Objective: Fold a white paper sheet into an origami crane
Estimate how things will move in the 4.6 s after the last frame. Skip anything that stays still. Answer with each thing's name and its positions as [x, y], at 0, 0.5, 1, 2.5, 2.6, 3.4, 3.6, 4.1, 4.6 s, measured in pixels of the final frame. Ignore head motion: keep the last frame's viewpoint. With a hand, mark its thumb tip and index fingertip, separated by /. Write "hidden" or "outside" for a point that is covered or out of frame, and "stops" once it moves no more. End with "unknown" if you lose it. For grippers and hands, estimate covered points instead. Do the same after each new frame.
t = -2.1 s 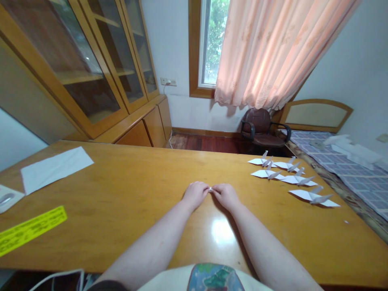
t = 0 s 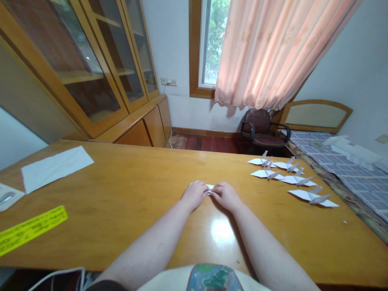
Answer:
left hand: [209, 192]/[209, 192] [212, 201]/[215, 186] [212, 197]/[207, 182] [206, 191]/[215, 182] [207, 191]/[214, 183] [205, 188]/[209, 186] [205, 189]/[209, 188] [207, 190]/[212, 186] [206, 190]/[209, 189]
right hand: [212, 192]/[210, 193] [214, 188]/[211, 183] [210, 192]/[211, 180] [215, 189]/[209, 189] [215, 190]/[208, 190] [213, 190]/[208, 185] [213, 190]/[208, 186] [213, 190]/[208, 184] [214, 189]/[208, 187]

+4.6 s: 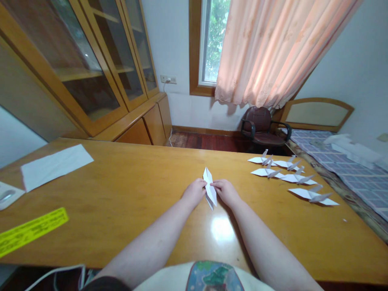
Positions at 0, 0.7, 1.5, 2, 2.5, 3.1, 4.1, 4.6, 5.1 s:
left hand: [207, 189]/[209, 187] [205, 185]/[208, 186] [205, 183]/[203, 176] [206, 184]/[208, 180] [205, 184]/[208, 179] [204, 184]/[204, 177] [206, 180]/[205, 177] [205, 180]/[203, 172] [206, 180]/[206, 179]
right hand: [214, 187]/[208, 186] [213, 185]/[211, 186] [212, 182]/[214, 184] [212, 183]/[210, 178] [212, 183]/[210, 176] [211, 184]/[210, 177] [216, 181]/[213, 177] [212, 185]/[210, 179] [212, 184]/[213, 185]

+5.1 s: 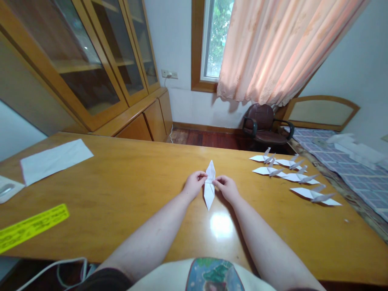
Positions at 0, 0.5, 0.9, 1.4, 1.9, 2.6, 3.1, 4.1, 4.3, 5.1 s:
left hand: [207, 178]/[207, 177] [209, 179]/[209, 176] [210, 179]/[208, 175] [211, 180]/[211, 177] [212, 180]/[215, 179] [209, 181]/[211, 172] [208, 185]/[212, 182] [209, 187]/[208, 186] [209, 186]/[207, 187] [208, 186]/[210, 183]

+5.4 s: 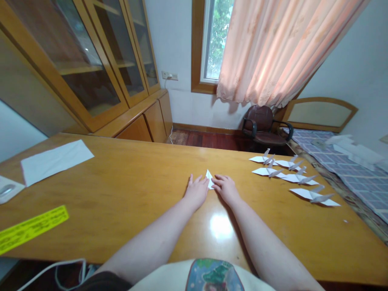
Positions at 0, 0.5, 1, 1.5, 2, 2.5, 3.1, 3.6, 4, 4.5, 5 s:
white folded origami paper: [209, 180] [209, 180] [210, 180] [213, 180] [212, 178] [212, 176] [214, 178] [216, 186] [213, 176] stops
left hand: [209, 188]/[211, 181] [210, 189]/[211, 180] [208, 186]/[208, 178] [210, 185]/[209, 172] [214, 181]/[211, 179] [213, 180]/[209, 178] [213, 183]/[211, 183] [211, 188]/[211, 189] [211, 183]/[209, 179] [210, 181]/[206, 176] [212, 183]/[211, 180]
right hand: [213, 186]/[211, 180] [213, 185]/[211, 177] [213, 186]/[213, 178] [214, 184]/[213, 176] [215, 181]/[214, 181] [215, 182]/[212, 179] [217, 181]/[217, 177] [218, 184]/[217, 183] [216, 183]/[219, 180] [215, 183]/[218, 172] [217, 181]/[216, 178]

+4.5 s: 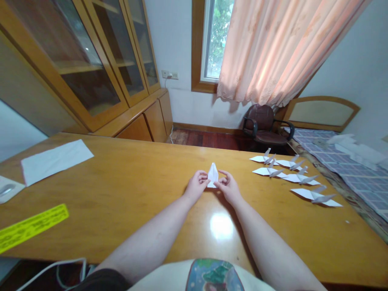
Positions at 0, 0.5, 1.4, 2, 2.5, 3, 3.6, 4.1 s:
right hand: [215, 183]/[218, 171] [217, 181]/[216, 178] [215, 183]/[221, 182] [214, 182]/[218, 178] [215, 180]/[215, 178] [214, 182]/[210, 180] [216, 181]/[216, 170] [216, 180]/[214, 176]

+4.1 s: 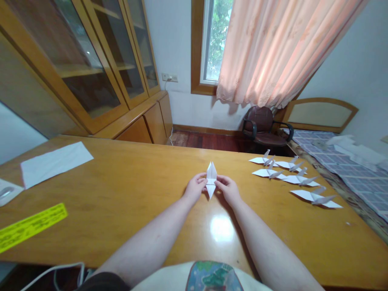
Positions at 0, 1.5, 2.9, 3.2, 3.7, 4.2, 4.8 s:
white folded origami paper: [211, 180] [212, 184] [213, 192] [214, 192] [213, 194] [213, 194] [212, 191]
left hand: [209, 180]/[207, 174] [210, 184]/[204, 183] [208, 178]/[210, 177] [208, 181]/[209, 178] [207, 183]/[208, 182] [207, 184]/[205, 181] [204, 178]/[205, 178]
right hand: [215, 182]/[214, 177] [213, 184]/[215, 188] [213, 191]/[214, 192] [213, 191]/[214, 192] [214, 194]/[214, 195] [213, 192]/[214, 193] [212, 188]/[213, 190]

